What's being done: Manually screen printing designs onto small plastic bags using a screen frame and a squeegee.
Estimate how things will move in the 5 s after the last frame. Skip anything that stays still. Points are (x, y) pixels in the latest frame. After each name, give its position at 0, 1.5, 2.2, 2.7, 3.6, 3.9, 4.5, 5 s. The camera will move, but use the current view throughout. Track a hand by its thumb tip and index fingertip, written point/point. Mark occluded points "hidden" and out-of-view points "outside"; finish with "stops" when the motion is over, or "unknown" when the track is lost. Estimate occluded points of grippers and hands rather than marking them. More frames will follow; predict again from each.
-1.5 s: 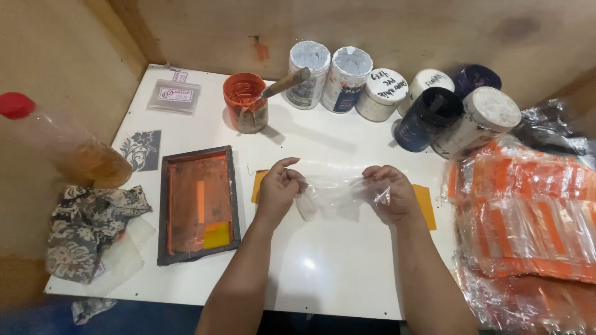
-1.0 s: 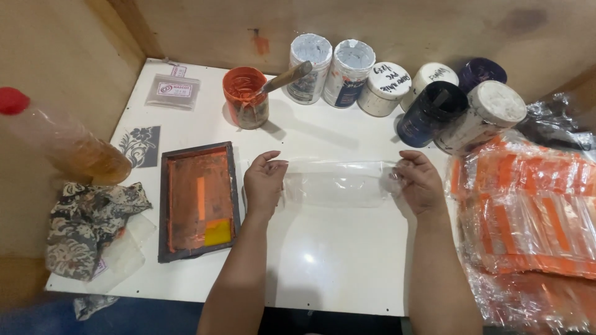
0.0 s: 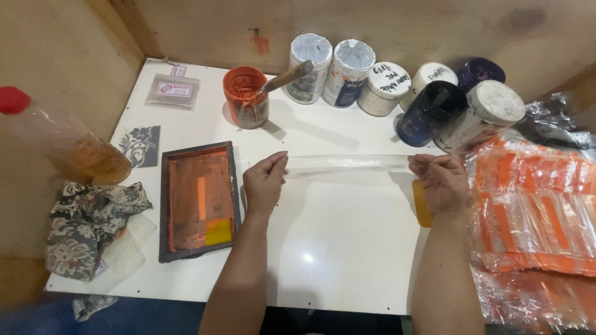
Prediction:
clear plastic bag strip: (345, 168) (343, 183) (345, 188) (344, 188) (345, 195) stops
left hand: (283, 159)/(286, 152) (309, 186)/(306, 168) (309, 185)/(304, 168) (312, 184)/(307, 164) (327, 200)/(315, 176) (326, 197)/(317, 171) (336, 204)/(323, 174) (336, 194)/(322, 166)
right hand: (430, 163)/(433, 164) (407, 182)/(401, 170) (406, 186)/(416, 169) (405, 180)/(416, 163) (364, 192)/(383, 173) (382, 193)/(407, 173) (349, 205)/(364, 181) (387, 188)/(409, 171)

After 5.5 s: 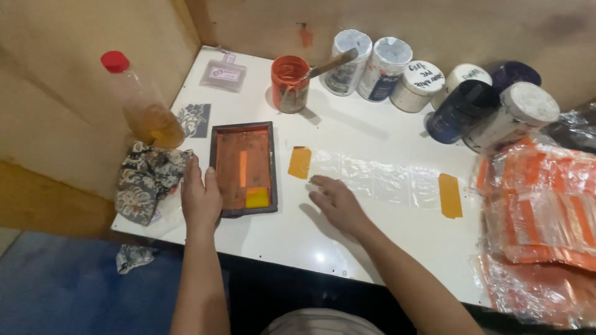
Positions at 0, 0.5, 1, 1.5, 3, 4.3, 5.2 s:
wooden screen frame with orange mesh: (244, 169) (252, 168) (325, 165) (323, 169) stops
yellow squeegee: (257, 197) (257, 197) (257, 197) (257, 197) (257, 197) (314, 193) (340, 170)
left hand: (210, 169)/(196, 158) (223, 179)/(208, 159) (293, 179)/(291, 150) (293, 187)/(287, 154) (286, 177)/(283, 157) (303, 152)/(299, 130) (301, 159)/(299, 131)
right hand: (308, 193)/(310, 181) (276, 202)/(283, 190) (336, 214)/(351, 185) (337, 218)/(351, 191) (348, 209)/(365, 184) (320, 197)/(316, 196) (347, 168)/(342, 166)

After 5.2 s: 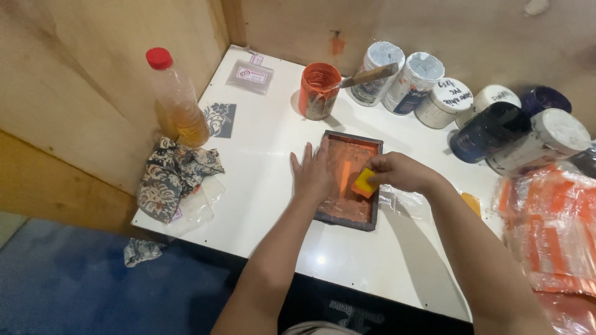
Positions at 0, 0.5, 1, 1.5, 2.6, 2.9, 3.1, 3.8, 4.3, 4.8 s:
yellow squeegee: (365, 182) (352, 160) (348, 183) (337, 204) (358, 145) (336, 190) (339, 204) (345, 199) (350, 149) (337, 195)
left hand: (326, 168)/(325, 139) (332, 187)/(324, 138) (329, 179)/(324, 138) (322, 173)/(322, 137) (320, 171)/(326, 145) stops
right hand: (370, 181)/(365, 177) (358, 166)/(356, 159) (353, 184)/(354, 179) (338, 209)/(342, 201) (365, 149)/(361, 146) (343, 191)/(343, 195) (345, 212)/(343, 213) (352, 204)/(350, 204) (355, 150)/(352, 149) (341, 194)/(339, 195)

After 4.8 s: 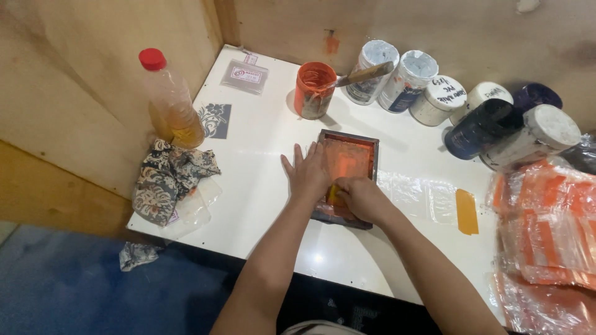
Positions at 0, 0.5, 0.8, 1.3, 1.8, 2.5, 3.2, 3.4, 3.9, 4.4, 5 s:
yellow squeegee: (334, 195) (348, 154) (341, 188) (348, 146) (351, 143) (338, 172) (350, 151) (341, 176) (354, 150) (339, 194) (339, 181)
right hand: (339, 193)/(336, 194) (352, 152)/(350, 147) (345, 186)/(343, 183) (355, 144)/(352, 140) (357, 141)/(352, 136) (339, 169)/(338, 164) (354, 148)/(353, 143) (344, 174)/(343, 169) (357, 144)/(356, 141) (339, 193)/(339, 190) (340, 181)/(342, 179)

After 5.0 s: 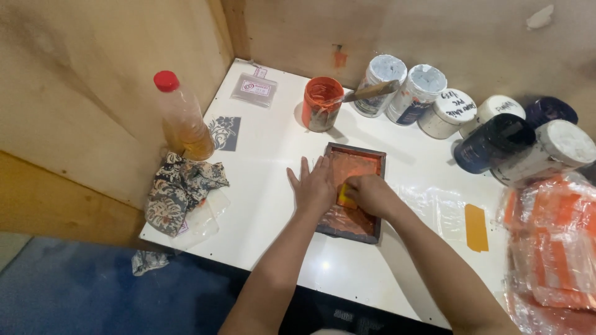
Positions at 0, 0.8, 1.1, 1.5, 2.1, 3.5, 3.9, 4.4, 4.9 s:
yellow squeegee: (346, 195) (343, 203) (357, 160) (350, 179) hidden (345, 193) (366, 158) (343, 194) (344, 202)
left hand: (324, 180)/(326, 160) (326, 173)/(325, 160) (324, 175)/(325, 161) (324, 179)/(325, 161) (324, 179)/(326, 162) (330, 161)/(331, 149) (328, 162)/(330, 148) (329, 160)/(330, 148) (319, 188)/(320, 172)
right hand: (347, 195)/(349, 192) (344, 201)/(343, 199) (361, 156)/(359, 152) (354, 176)/(353, 173) (342, 216)/(339, 212) (345, 192)/(344, 188) (370, 152)/(369, 149) (346, 193)/(347, 192) (351, 201)/(347, 195)

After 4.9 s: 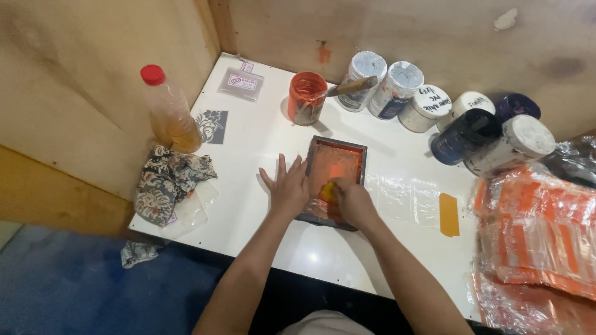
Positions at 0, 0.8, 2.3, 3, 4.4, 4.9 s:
yellow squeegee: (329, 191) (331, 178) (345, 160) (335, 182) (343, 155) (329, 186)
left hand: (304, 178)/(306, 162) (303, 185)/(305, 170) (310, 160)/(314, 146) (313, 157)/(309, 138) (309, 169)/(317, 153) (310, 169)/(316, 153)
right hand: (335, 190)/(331, 185) (334, 174)/(330, 167) (350, 155)/(349, 149) (341, 181)/(338, 173) (349, 151)/(344, 143) (332, 182)/(326, 175)

